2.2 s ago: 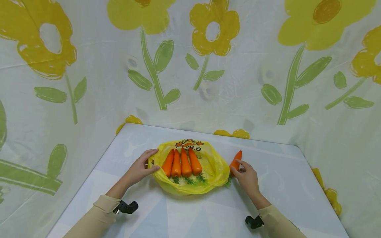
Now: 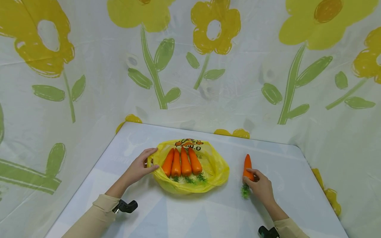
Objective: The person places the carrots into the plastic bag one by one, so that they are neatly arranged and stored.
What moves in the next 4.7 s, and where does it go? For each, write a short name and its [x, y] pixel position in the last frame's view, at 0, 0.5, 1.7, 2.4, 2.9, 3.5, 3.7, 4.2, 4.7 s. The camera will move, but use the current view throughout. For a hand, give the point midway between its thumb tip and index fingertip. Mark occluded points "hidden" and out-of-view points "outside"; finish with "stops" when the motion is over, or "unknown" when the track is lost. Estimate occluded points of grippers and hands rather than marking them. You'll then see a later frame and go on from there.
orange carrot with green leaves: [248, 170] [247, 169] [244, 166] [239, 165] [235, 163] [230, 163] [227, 163] [218, 165] [209, 164]
right hand: [246, 174] [246, 172] [243, 171] [239, 170] [236, 170] [232, 171] [229, 171] [220, 173] [210, 171]

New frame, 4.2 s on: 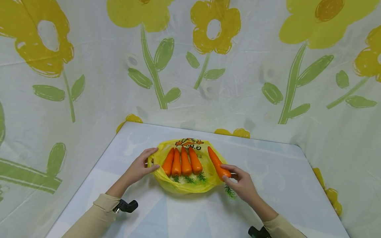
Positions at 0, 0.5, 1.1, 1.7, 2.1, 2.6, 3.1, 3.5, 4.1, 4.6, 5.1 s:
orange carrot with green leaves: [218, 165] [210, 164] [203, 161] [200, 157] [203, 158] [203, 159] stops
right hand: [221, 173] [210, 171] [202, 165] [198, 161] [202, 162] [202, 166] [201, 167] [205, 166] [213, 170] [214, 175] [215, 174]

